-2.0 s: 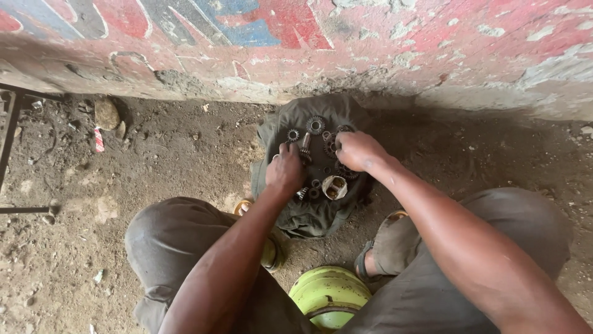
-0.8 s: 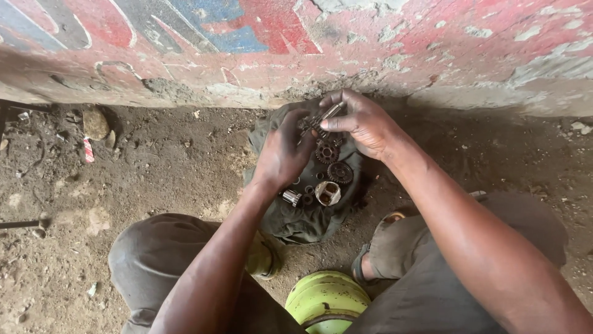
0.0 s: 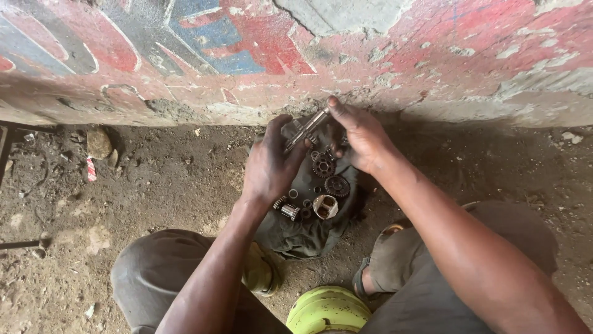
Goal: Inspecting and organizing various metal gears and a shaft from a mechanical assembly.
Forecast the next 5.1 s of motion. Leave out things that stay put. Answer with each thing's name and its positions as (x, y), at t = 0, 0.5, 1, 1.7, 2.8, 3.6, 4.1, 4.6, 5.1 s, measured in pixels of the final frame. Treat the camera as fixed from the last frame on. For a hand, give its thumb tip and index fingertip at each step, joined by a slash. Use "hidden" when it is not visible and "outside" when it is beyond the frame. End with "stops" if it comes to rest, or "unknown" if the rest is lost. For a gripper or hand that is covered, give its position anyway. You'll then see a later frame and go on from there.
splined metal gear shaft: (307, 131) (285, 132) (286, 121) (312, 128) (313, 141) (312, 129) (321, 135) (306, 131) (310, 129)
left hand: (310, 145)/(294, 119) (293, 142)/(279, 130) (285, 135)/(282, 127) (299, 146)/(303, 137) (299, 155)/(305, 133) (295, 143)/(302, 121) (301, 150)/(309, 124) (288, 140)/(298, 117) (285, 132)/(295, 118)
right hand: (331, 100)/(331, 123) (332, 108)/(343, 117) (329, 118)/(337, 116) (328, 108)/(325, 99) (308, 126)/(319, 111) (299, 132)/(302, 116) (314, 111)/(319, 126) (298, 139)/(294, 130) (312, 112)/(314, 135)

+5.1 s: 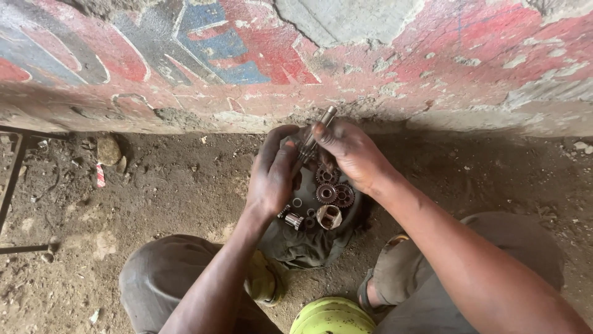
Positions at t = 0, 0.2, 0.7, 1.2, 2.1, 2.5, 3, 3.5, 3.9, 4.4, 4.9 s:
splined metal gear shaft: (312, 141) (311, 138) (286, 121) (286, 125) (311, 133) (311, 143) (313, 153) (315, 155) (313, 153) (312, 156) (319, 155)
left hand: (288, 144)/(298, 130) (287, 144)/(300, 132) (278, 130)/(282, 129) (263, 126)/(278, 127) (311, 145)/(307, 138) (313, 158)/(301, 144) (321, 169)/(304, 140) (323, 171)/(309, 140) (311, 175)/(305, 138) (317, 174)/(304, 136) (324, 177)/(309, 130)
right hand: (315, 125)/(317, 147) (309, 121)/(312, 144) (309, 137)/(314, 156) (281, 167)/(281, 169) (336, 115)/(336, 94) (343, 132)/(323, 111) (323, 162)/(309, 141) (322, 163)/(314, 148) (310, 157)/(313, 154) (315, 129)/(327, 146) (309, 122)/(326, 143)

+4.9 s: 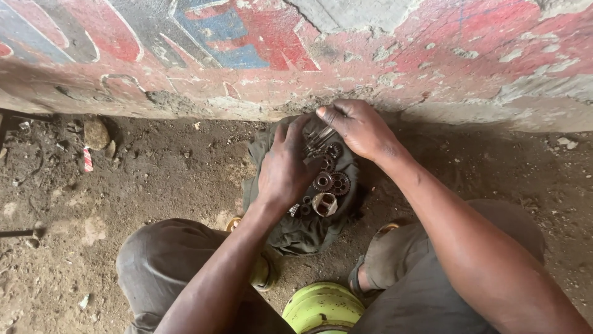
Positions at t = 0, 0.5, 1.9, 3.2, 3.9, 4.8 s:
splined metal gear shaft: (320, 139) (315, 133) (320, 128) (310, 110) (317, 113) (319, 113)
left hand: (324, 161)/(310, 113) (320, 159)/(299, 116) (320, 150)/(311, 117) (282, 122)/(297, 109) (292, 126)/(305, 111) (298, 133)/(303, 116)
right hand: (312, 106)/(327, 127) (317, 147)/(318, 121) (337, 93)/(342, 112) (324, 130)/(316, 102) (313, 136)/(312, 93) (321, 132)/(316, 97)

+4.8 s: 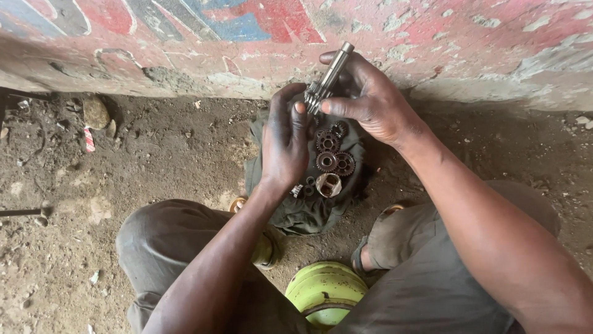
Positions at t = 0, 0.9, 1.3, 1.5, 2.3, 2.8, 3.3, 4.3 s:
splined metal gear shaft: (323, 85) (329, 92) (329, 93) (332, 93) (326, 91) (322, 98) (321, 109) (297, 150)
left hand: (300, 107)/(306, 89) (303, 105)/(309, 90) (304, 106)/(310, 91) (306, 106)/(313, 91) (299, 104)/(310, 86) (297, 103)/(298, 78) (326, 130)/(305, 88) (306, 106)/(306, 93)
right hand: (326, 107)/(321, 68) (363, 53)/(360, 110) (365, 50)/(352, 90) (369, 49)/(334, 63) (361, 45)/(347, 103) (357, 50)/(322, 69) (338, 61)/(321, 83) (304, 109)/(293, 84)

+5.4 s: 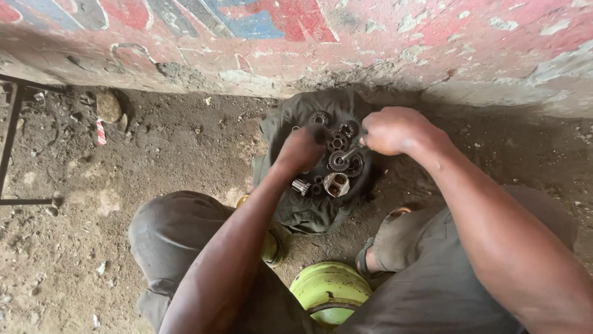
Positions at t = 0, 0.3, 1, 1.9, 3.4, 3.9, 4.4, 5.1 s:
splined metal gear shaft: (356, 149) (349, 129) (343, 151) stops
silver piston: (336, 185) (336, 185) (336, 185) (336, 185) (334, 138) (333, 126) stops
left hand: (325, 149)/(331, 138) (310, 161)/(310, 157) (317, 157)/(314, 148) (306, 156)/(312, 143) (298, 156)/(294, 151) (292, 157)/(292, 155) (287, 154)/(288, 156) (289, 146)/(292, 146)
right hand: (368, 136)/(379, 147) (365, 123)/(369, 131) (341, 137)/(353, 129) (350, 115)/(360, 105) (343, 137)/(346, 136) (324, 153)/(322, 148) (308, 182)/(308, 183) (314, 185)/(310, 193)

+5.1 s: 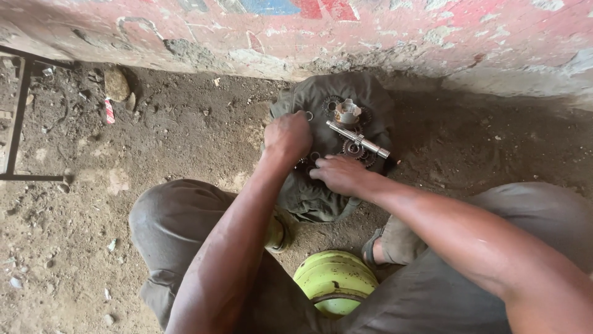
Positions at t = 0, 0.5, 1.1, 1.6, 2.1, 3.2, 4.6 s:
left hand: (300, 131)/(303, 132) (309, 159)/(310, 161) (314, 159)/(315, 162) (313, 151)/(315, 154) (315, 156)/(316, 156) (325, 134)/(322, 135) (314, 132)/(308, 121)
right hand: (324, 174)/(319, 181) (336, 162)/(339, 164) (326, 167)/(329, 163) (333, 171)/(330, 164) (337, 105)/(343, 101) (338, 107)/(344, 99) (333, 101)/(334, 112)

